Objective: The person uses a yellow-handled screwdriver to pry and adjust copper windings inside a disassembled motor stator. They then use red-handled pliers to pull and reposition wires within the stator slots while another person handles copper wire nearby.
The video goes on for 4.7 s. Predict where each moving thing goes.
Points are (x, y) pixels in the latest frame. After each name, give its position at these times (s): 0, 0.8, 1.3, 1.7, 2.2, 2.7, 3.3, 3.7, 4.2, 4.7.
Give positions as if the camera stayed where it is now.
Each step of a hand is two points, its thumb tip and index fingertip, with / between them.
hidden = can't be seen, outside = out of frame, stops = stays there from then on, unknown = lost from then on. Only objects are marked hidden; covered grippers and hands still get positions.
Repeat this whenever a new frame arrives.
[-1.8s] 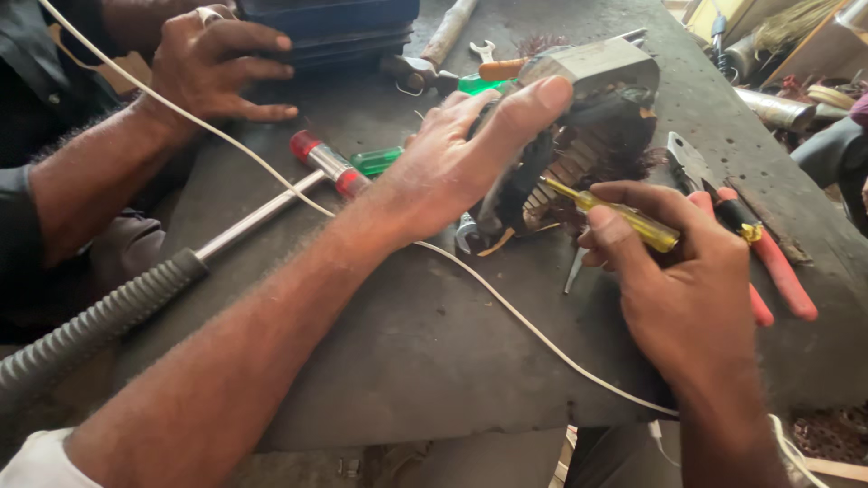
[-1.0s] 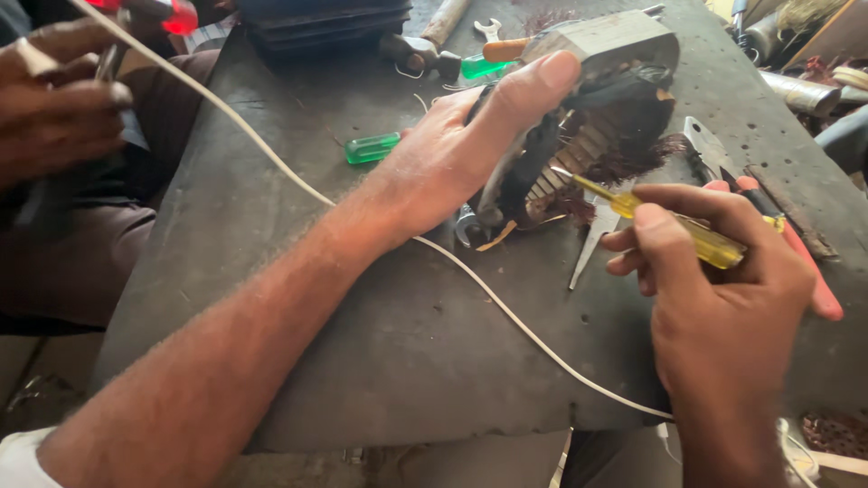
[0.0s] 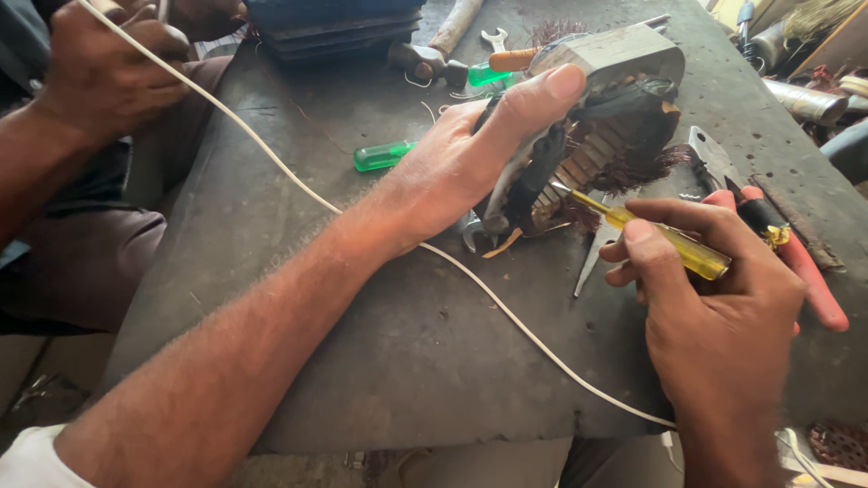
yellow-handled screwdriver: (640, 226) (628, 220) (630, 224) (630, 225) (631, 227) (630, 224) (633, 219) (638, 217) (623, 212) (678, 225)
left hand: (565, 74)/(585, 97) (567, 76)/(592, 92) (566, 77)/(585, 113) (572, 83)/(590, 100) (570, 74)/(588, 99) (569, 75)/(586, 112) (578, 89)/(587, 120) (581, 83)/(592, 107) (573, 86)/(588, 112) (575, 85)/(582, 86)
right hand: (641, 228)/(637, 209) (624, 217)/(619, 189) (630, 220)/(624, 198) (627, 221)/(624, 190) (631, 220)/(623, 197) (626, 221)/(620, 196) (623, 219)/(620, 188) (629, 215)/(619, 194) (611, 226)/(608, 187) (681, 213)/(674, 203)

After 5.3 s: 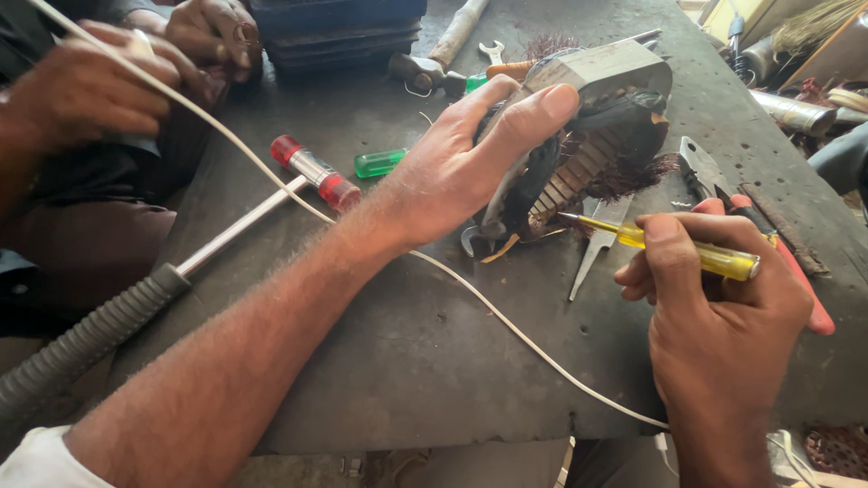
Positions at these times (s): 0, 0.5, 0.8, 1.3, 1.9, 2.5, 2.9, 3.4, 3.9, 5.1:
yellow-handled screwdriver: (656, 241) (656, 242) (661, 241) (666, 241) (676, 247) (654, 242) (655, 244) (658, 245) (656, 243) (661, 250)
left hand: (566, 91)/(564, 109) (563, 97)/(564, 124) (568, 98)/(563, 123) (568, 83)/(586, 121) (566, 85)/(586, 138) (568, 85)/(583, 133) (561, 91)/(575, 152) (559, 89)/(575, 142) (566, 90)/(571, 162) (559, 85)/(576, 144)
right hand: (665, 223)/(655, 231) (661, 209)/(648, 244) (681, 200)/(660, 237) (694, 204)/(674, 226) (697, 210)/(689, 233) (660, 219)/(660, 230) (653, 223)/(654, 227) (656, 233)/(657, 232) (650, 226)/(648, 229) (666, 234)/(653, 229)

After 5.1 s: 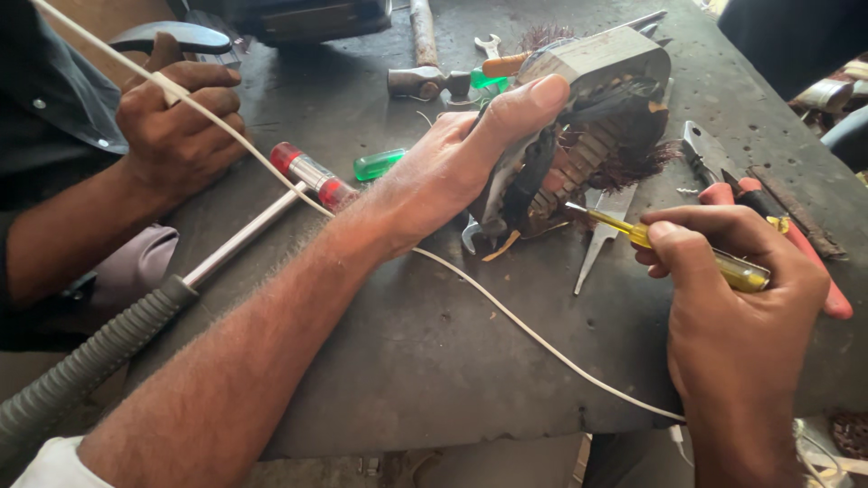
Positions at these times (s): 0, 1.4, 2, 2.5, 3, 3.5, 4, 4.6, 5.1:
yellow-handled screwdriver: (665, 243) (643, 228) (637, 225) (638, 211) (648, 202) (638, 223) (630, 213) (626, 212) (628, 219)
left hand: (546, 81)/(572, 139) (557, 87)/(582, 109) (555, 92)/(578, 111) (539, 96)/(568, 140) (527, 92)/(568, 119) (521, 80)/(542, 143) (525, 77)/(546, 85) (519, 67)/(554, 124) (520, 67)/(559, 128)
right hand: (669, 227)/(655, 222) (641, 215)/(632, 204) (639, 207)/(614, 197) (636, 208)/(615, 190) (652, 194)/(633, 175) (627, 224)/(657, 197) (622, 215)/(652, 183) (625, 211)/(634, 186) (632, 216)/(640, 198)

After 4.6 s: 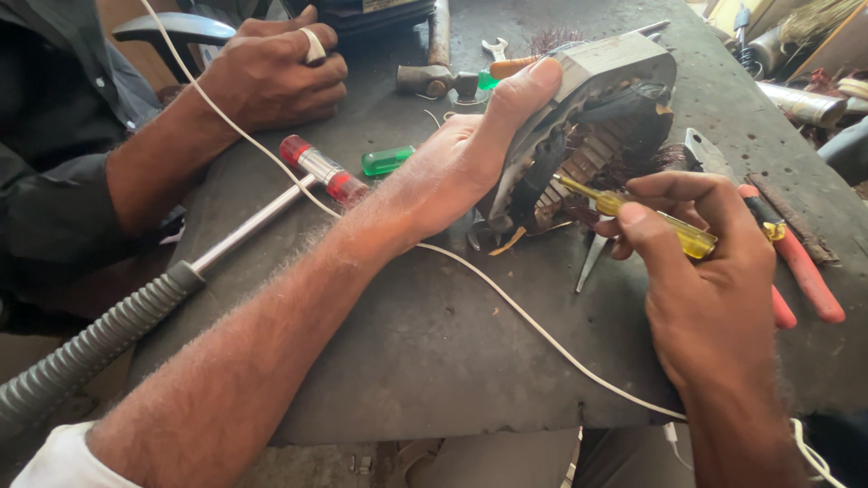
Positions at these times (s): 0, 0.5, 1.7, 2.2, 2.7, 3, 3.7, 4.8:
yellow-handled screwdriver: (632, 211) (634, 218) (622, 218) (684, 231) (644, 219) (604, 217) (582, 219) (679, 210)
motor stator with copper windings: (580, 138) (577, 135) (583, 137) (580, 135) (578, 140) (566, 135) (576, 136) (599, 133)
left hand: (532, 63)/(562, 123) (534, 63)/(568, 127) (545, 69)/(564, 158) (543, 60)/(577, 145) (543, 74)/(548, 162) (542, 69)/(566, 139) (547, 73)/(548, 162) (559, 58)/(580, 143)
right hand: (631, 211)/(640, 186) (638, 216)/(646, 197) (613, 220)/(613, 204) (671, 213)/(701, 206) (613, 210)/(635, 201) (577, 208)/(589, 182) (578, 205)/(582, 178) (667, 162)/(664, 188)

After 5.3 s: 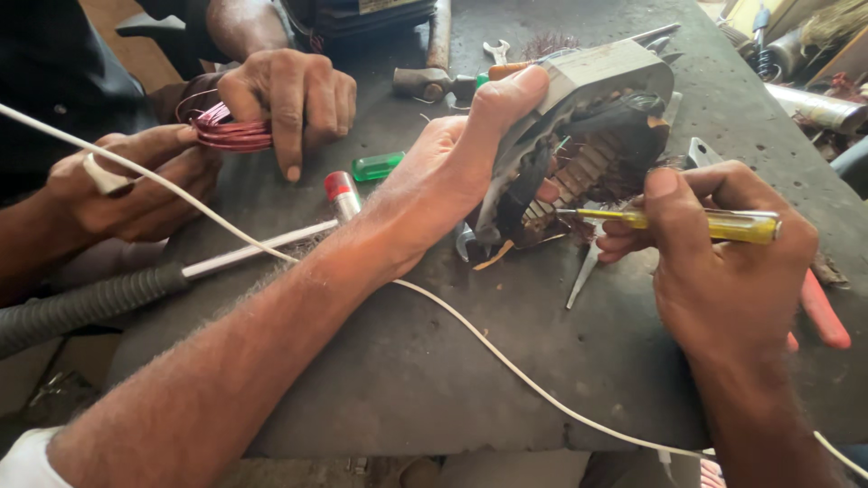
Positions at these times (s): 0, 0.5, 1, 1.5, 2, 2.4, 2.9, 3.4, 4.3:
yellow-handled screwdriver: (667, 220) (665, 229) (661, 230) (655, 224) (660, 229) (665, 230) (670, 233) (653, 238) (649, 227)
left hand: (519, 72)/(559, 158) (518, 78)/(559, 166) (521, 72)/(559, 165) (519, 78)/(561, 168) (516, 76)/(562, 153) (530, 80)/(568, 159) (531, 64)/(571, 140) (530, 70)/(575, 130) (527, 71)/(564, 155)
right hand: (667, 165)/(653, 191) (651, 187)/(651, 207) (647, 178)/(650, 197) (636, 180)/(640, 197) (643, 189)/(647, 207) (643, 185)/(648, 199) (654, 191)/(663, 209) (631, 193)/(635, 220) (638, 185)/(637, 205)

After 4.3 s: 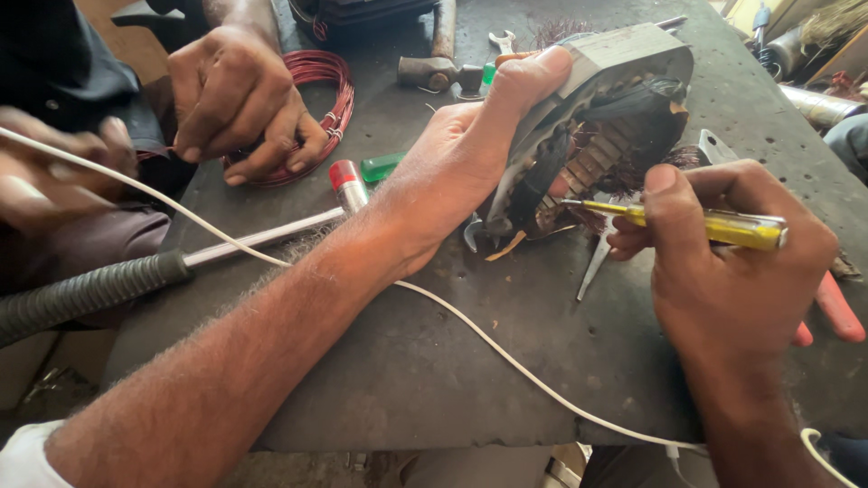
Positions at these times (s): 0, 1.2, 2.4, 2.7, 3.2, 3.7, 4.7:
yellow-handled screwdriver: (670, 218) (661, 201) (674, 235) (700, 220) (674, 221) (677, 214) (661, 221)
left hand: (550, 49)/(582, 142) (546, 49)/(590, 105) (551, 47)/(596, 110) (553, 49)/(596, 124) (547, 53)/(596, 100) (537, 65)/(591, 109) (537, 65)/(593, 105)
right hand: (661, 174)/(658, 195) (646, 170)/(659, 172) (664, 168)/(638, 203) (706, 162)/(688, 192) (657, 184)/(658, 195) (668, 173)/(657, 188) (649, 181)/(646, 198)

